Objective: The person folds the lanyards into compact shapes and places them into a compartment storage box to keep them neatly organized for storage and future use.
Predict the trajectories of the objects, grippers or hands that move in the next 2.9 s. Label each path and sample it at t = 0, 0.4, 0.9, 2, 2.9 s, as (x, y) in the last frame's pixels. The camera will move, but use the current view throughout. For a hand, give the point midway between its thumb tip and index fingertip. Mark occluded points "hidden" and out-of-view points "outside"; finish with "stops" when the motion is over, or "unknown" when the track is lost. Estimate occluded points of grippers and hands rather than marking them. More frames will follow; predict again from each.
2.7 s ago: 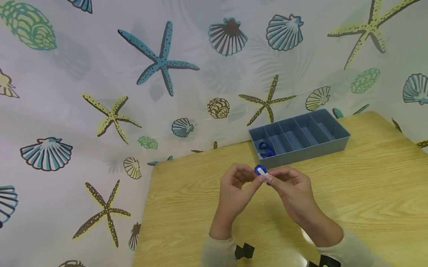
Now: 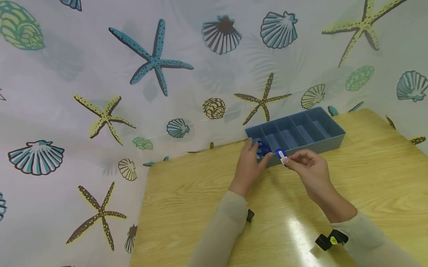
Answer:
folded blue lanyard with white clip: (282, 156) (278, 148) (278, 142) stops
right hand: (285, 159) (282, 151) (278, 147) stops

